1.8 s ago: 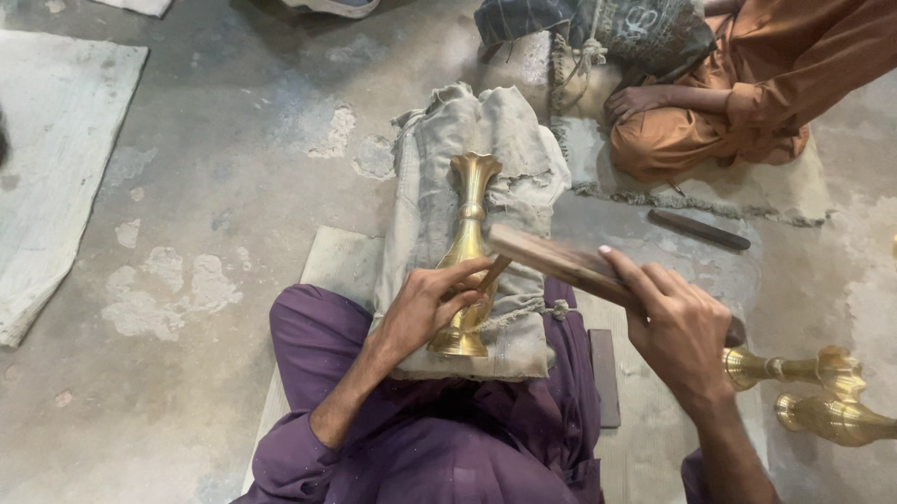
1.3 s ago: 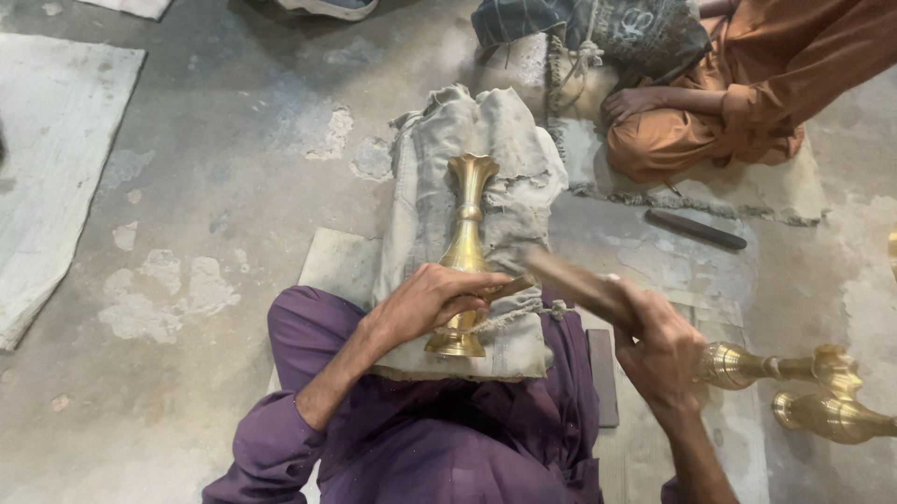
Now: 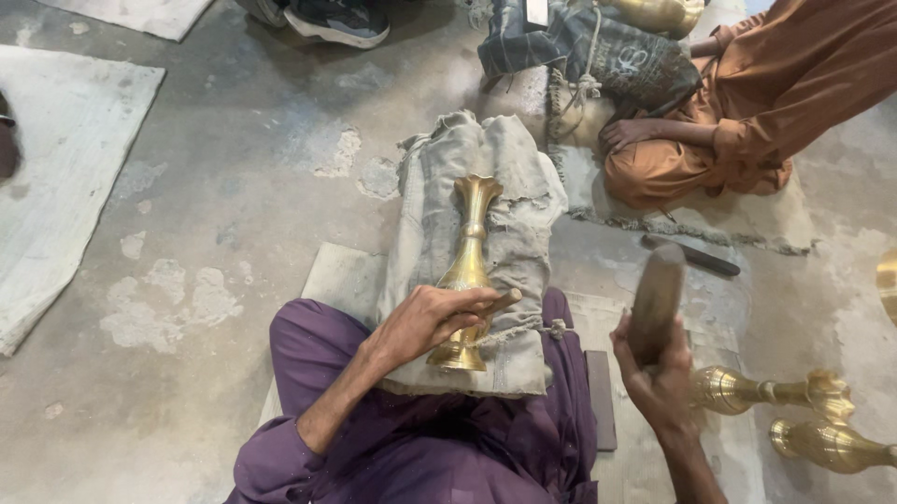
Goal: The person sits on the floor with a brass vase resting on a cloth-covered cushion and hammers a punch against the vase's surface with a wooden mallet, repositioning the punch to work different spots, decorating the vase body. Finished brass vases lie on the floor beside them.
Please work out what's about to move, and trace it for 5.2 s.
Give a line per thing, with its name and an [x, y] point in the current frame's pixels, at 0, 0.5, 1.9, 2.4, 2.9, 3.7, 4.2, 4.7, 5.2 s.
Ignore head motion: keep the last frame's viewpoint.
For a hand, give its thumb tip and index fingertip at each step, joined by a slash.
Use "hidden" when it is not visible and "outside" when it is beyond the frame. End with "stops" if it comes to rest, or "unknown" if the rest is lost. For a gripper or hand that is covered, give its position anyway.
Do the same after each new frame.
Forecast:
wooden mallet stick: [655, 308] [529, 427] [450, 385] [473, 368] [460, 386] [618, 353] [595, 337] [620, 317] [592, 349]
slim engraving punch: [493, 305] [384, 303] [402, 292] [404, 292] [401, 295] [506, 259] [509, 276] [512, 283] [521, 296]
left hand: [480, 325]/[498, 292] [397, 323]/[384, 292] [424, 296]/[399, 282] [431, 302]/[405, 287] [425, 301]/[399, 286] [496, 284]/[510, 245] [498, 299]/[519, 264] [497, 302]/[521, 270] [501, 311]/[533, 285]
right hand: [623, 337]/[636, 309] [563, 438]/[538, 399] [488, 390]/[478, 358] [494, 384]/[495, 354] [490, 394]/[482, 361] [535, 360]/[549, 353] [570, 368]/[586, 338] [595, 356]/[613, 319] [596, 383]/[610, 350]

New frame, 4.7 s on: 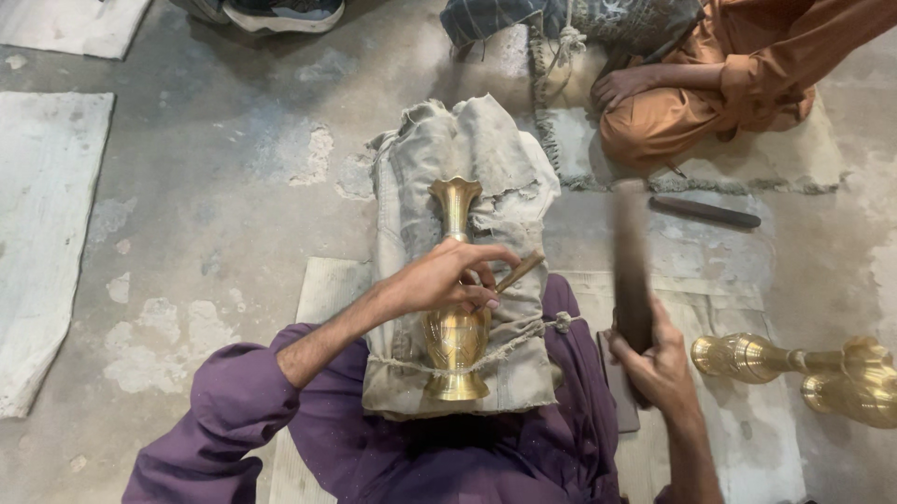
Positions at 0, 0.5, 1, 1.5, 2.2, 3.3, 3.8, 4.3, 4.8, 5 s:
wooden mallet stick: [632, 291] [605, 327] [614, 353] [637, 361] [652, 370] [641, 390] [643, 379] [570, 363] [633, 346] [640, 338]
slim engraving punch: [510, 277] [522, 290] [530, 301] [533, 312] [530, 320] [516, 338] [505, 278] [518, 298] [518, 311] [518, 300]
left hand: [497, 300]/[519, 262] [502, 308]/[533, 276] [505, 316]/[541, 288] [505, 322]/[544, 301] [501, 333]/[540, 312] [489, 337]/[529, 329] [490, 302]/[521, 275] [492, 317]/[528, 286] [491, 321]/[531, 299] [494, 313]/[529, 287]
right hand: [608, 335]/[625, 294] [613, 362]/[624, 327] [608, 381]/[631, 346] [615, 383]/[635, 353] [612, 391]/[632, 363] [624, 395]/[643, 376] [608, 388]/[630, 364] [585, 395]/[585, 340] [633, 368]/[654, 334] [630, 363]/[652, 323]

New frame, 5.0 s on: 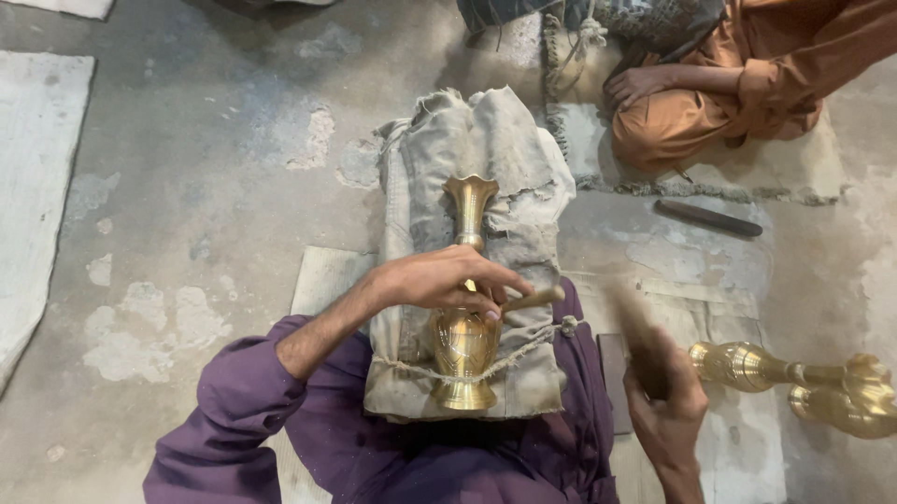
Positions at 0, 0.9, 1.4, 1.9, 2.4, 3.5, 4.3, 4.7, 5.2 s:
wooden mallet stick: [641, 343] [635, 233] [604, 199] [579, 175] [587, 181] [611, 298] [608, 346] [607, 360] [599, 359]
slim engraving punch: [524, 301] [488, 251] [466, 247] [450, 248] [453, 249] [504, 271] [523, 301] [528, 306] [524, 310]
left hand: [499, 314]/[536, 289] [485, 283]/[484, 240] [474, 279]/[463, 240] [468, 274]/[446, 235] [470, 279]/[448, 240] [489, 301]/[508, 256] [502, 318]/[537, 289] [501, 319]/[537, 296] [496, 322]/[536, 300]
right hand: [629, 367]/[655, 329] [627, 263]/[608, 197] [613, 228]/[583, 167] [595, 204]/[558, 144] [608, 200]/[544, 159] [626, 338]/[634, 282] [607, 389]/[640, 344] [604, 394]/[634, 353] [604, 396]/[627, 362]

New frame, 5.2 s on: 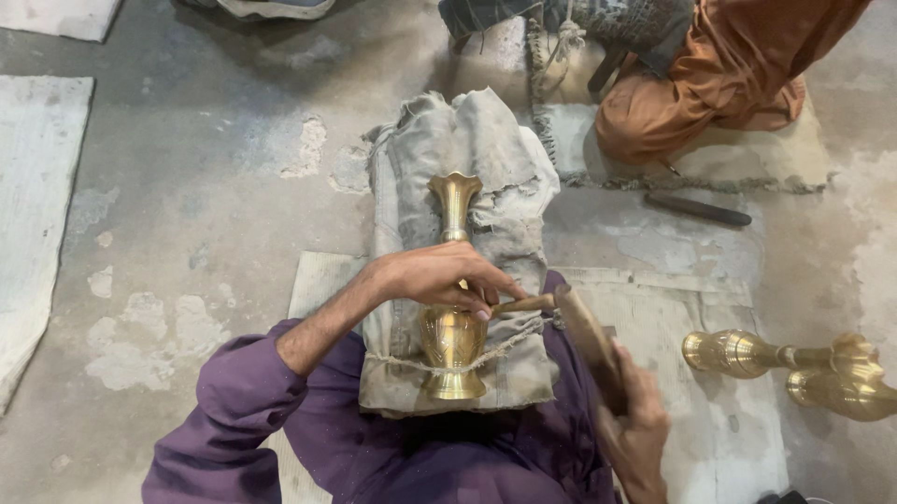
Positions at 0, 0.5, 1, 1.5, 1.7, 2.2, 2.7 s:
wooden mallet stick: [594, 353] [592, 357] [481, 371] [459, 392] [501, 364] [548, 268] [512, 221]
slim engraving punch: [516, 305] [512, 294] [391, 292] [386, 302] [399, 298] [417, 286] [416, 283]
left hand: [489, 318]/[527, 295] [483, 308]/[518, 288] [419, 306]/[395, 278] [415, 306]/[388, 291] [425, 309]/[396, 288] [441, 293]/[415, 279] [440, 295]/[415, 273]
right hand: [601, 390]/[622, 354] [592, 399]/[611, 352] [492, 397]/[500, 366] [496, 399]/[478, 365] [506, 382]/[509, 355] [525, 329]/[531, 296] [542, 250]/[514, 187]

